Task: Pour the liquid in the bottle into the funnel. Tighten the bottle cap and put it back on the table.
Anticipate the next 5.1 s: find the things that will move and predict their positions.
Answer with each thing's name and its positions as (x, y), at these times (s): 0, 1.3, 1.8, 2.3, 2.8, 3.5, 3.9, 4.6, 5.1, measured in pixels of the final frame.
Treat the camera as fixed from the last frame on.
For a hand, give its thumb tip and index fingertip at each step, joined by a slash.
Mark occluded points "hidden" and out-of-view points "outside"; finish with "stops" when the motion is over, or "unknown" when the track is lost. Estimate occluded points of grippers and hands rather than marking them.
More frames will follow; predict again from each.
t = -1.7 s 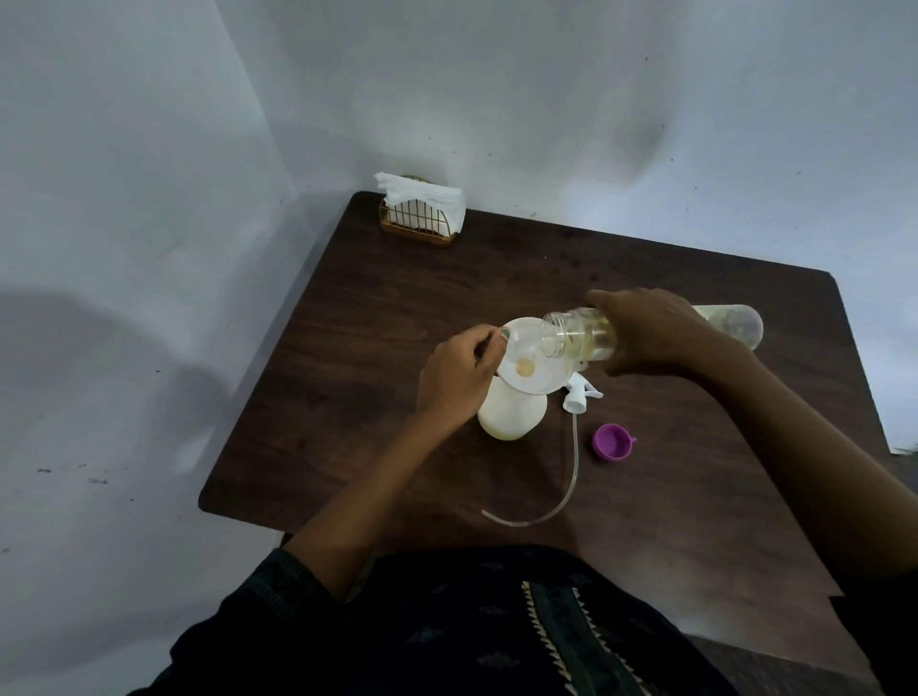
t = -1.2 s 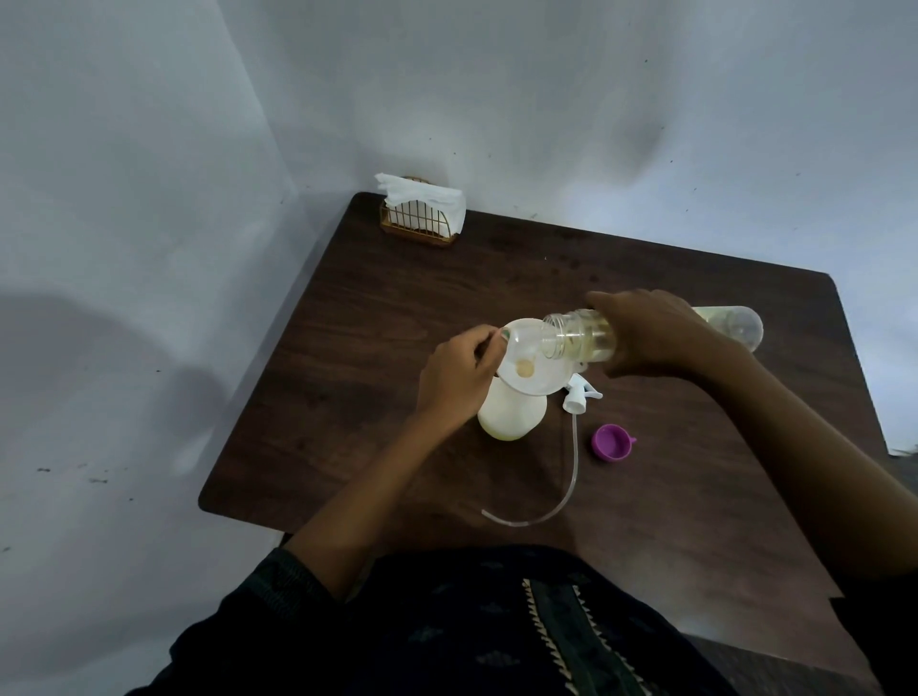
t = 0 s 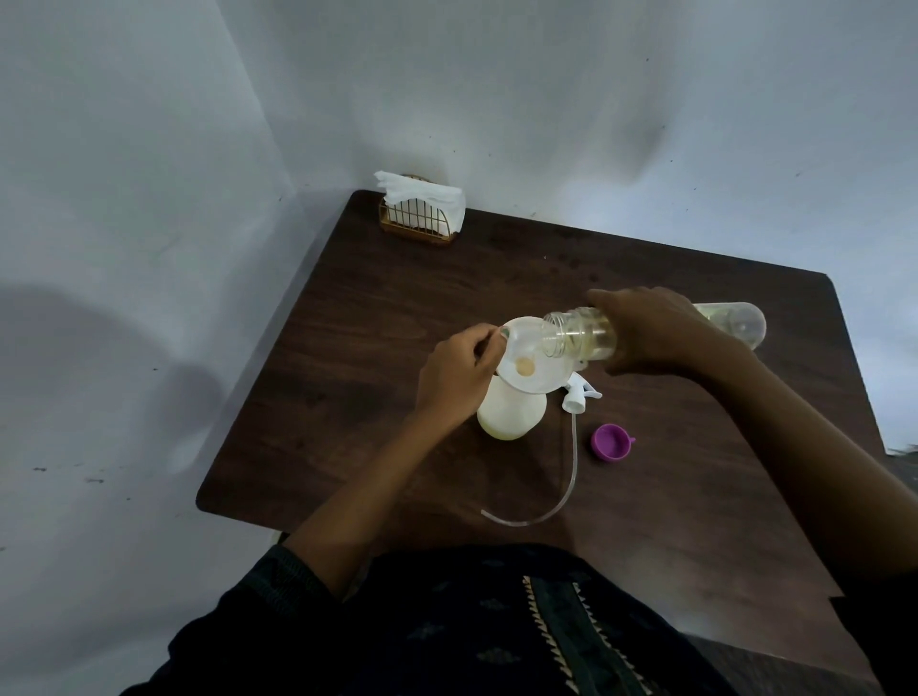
tall clear bottle: (654, 329) (654, 327) (654, 327) (653, 326) (646, 333) (657, 319) (689, 228) (620, 199) (616, 172)
purple bottle cap: (611, 442) (611, 442) (611, 442) (611, 442) (611, 442) (611, 442) (611, 442) (610, 438) (677, 297)
left hand: (499, 330)/(503, 350) (499, 330)/(503, 350) (499, 330)/(504, 350) (499, 330)/(502, 348) (500, 329)/(503, 355) (510, 293)/(506, 287) (710, 286)/(674, 233) (651, 245)/(621, 211) (660, 210)/(620, 182)
right hand: (596, 357)/(587, 313) (600, 356)/(590, 314) (600, 354)/(592, 316) (602, 354)/(592, 315) (586, 363)/(589, 318) (613, 326)/(621, 294) (643, 219)/(654, 179) (591, 455)/(600, 416) (653, 276)/(662, 287)

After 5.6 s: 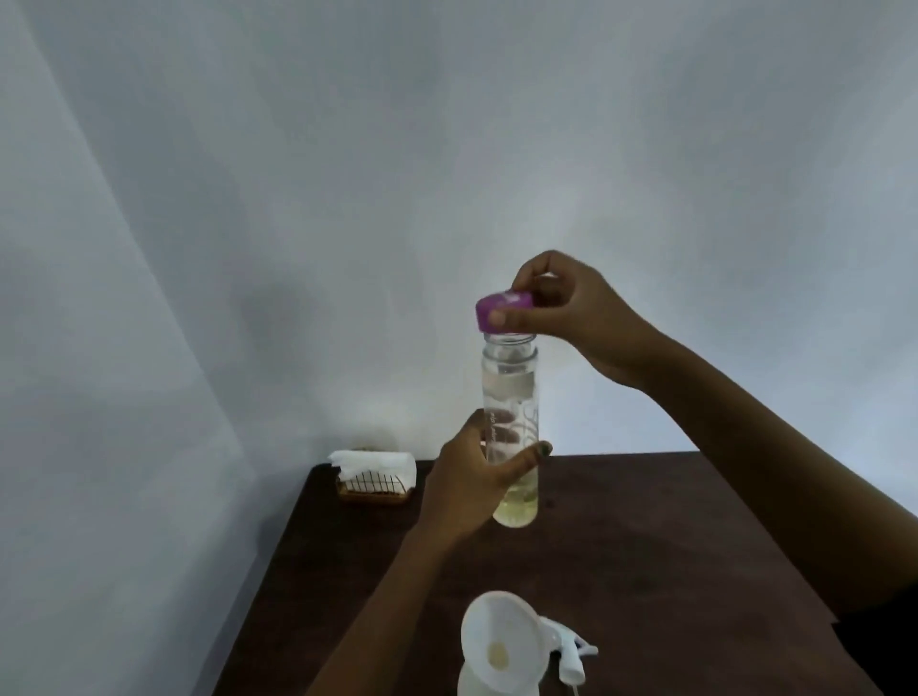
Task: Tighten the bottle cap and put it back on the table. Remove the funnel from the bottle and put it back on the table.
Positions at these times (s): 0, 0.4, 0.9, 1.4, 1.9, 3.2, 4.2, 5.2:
tall clear bottle: (512, 428) (502, 435) (509, 442) (497, 446) (490, 449) (451, 437) stops
purple bottle cap: (505, 311) (500, 343) (511, 349) (487, 359) (487, 359) (447, 403) stops
left hand: (549, 442)/(516, 418) (534, 447)/(504, 418) (541, 452)/(514, 421) (528, 457)/(500, 421) (523, 461)/(490, 429) (474, 459)/(434, 438) (451, 597)/(459, 568) outside/(471, 658)
right hand: (495, 327)/(518, 293) (517, 359)/(505, 327) (461, 315)/(552, 329) (476, 310)/(542, 340) (473, 326)/(548, 352) (436, 424)/(444, 396) (496, 503)/(488, 502) (534, 626)/(513, 602)

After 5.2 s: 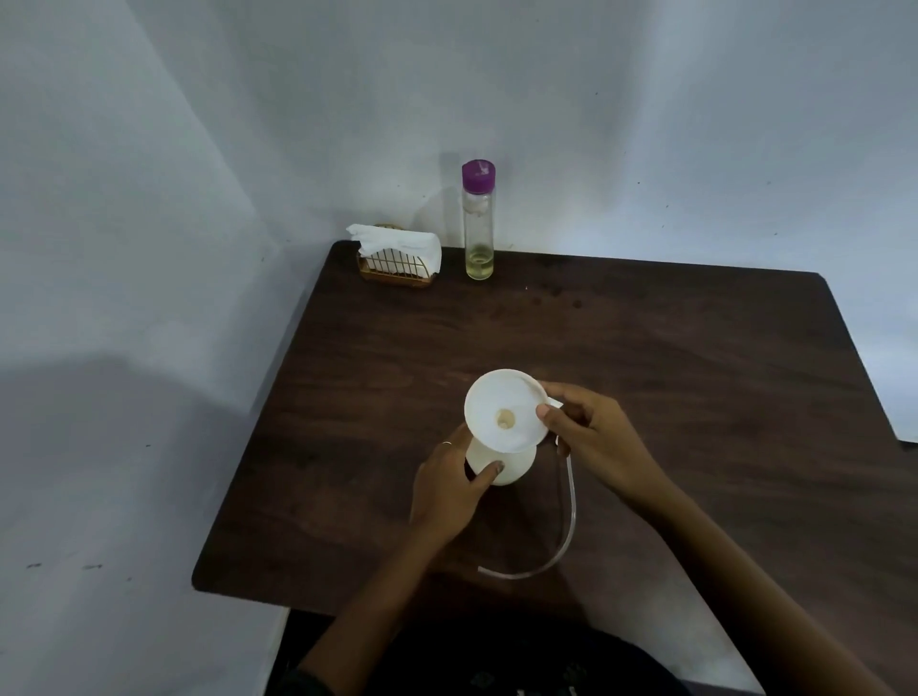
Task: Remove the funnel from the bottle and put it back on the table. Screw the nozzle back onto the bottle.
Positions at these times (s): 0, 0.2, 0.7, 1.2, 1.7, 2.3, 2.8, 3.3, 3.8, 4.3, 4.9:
white plastic funnel: (506, 410) (506, 413) (508, 410) (517, 416) (512, 381) (547, 280) stops
white spray nozzle with tube: (556, 406) (556, 406) (556, 406) (556, 406) (556, 406) (556, 406) (556, 406) (556, 406) (556, 406) (560, 418) (634, 272)
left hand: (503, 457)/(478, 421) (502, 458)/(477, 423) (502, 459)/(478, 421) (468, 433)/(477, 411) (464, 365)/(483, 364) (521, 251)/(529, 263) (531, 247)/(531, 264) (488, 258)/(502, 276) (444, 547)/(452, 538) (498, 568)/(497, 561) (511, 458)/(515, 447)
right hand: (543, 404)/(526, 383) (534, 406)/(517, 390) (538, 409)/(522, 401) (548, 414)/(530, 399) (551, 379)/(528, 359) (561, 307)/(573, 263) (545, 295)/(573, 270) (583, 322)/(593, 306) (571, 426)/(590, 417) (556, 429)/(581, 418) (647, 275)/(669, 268)

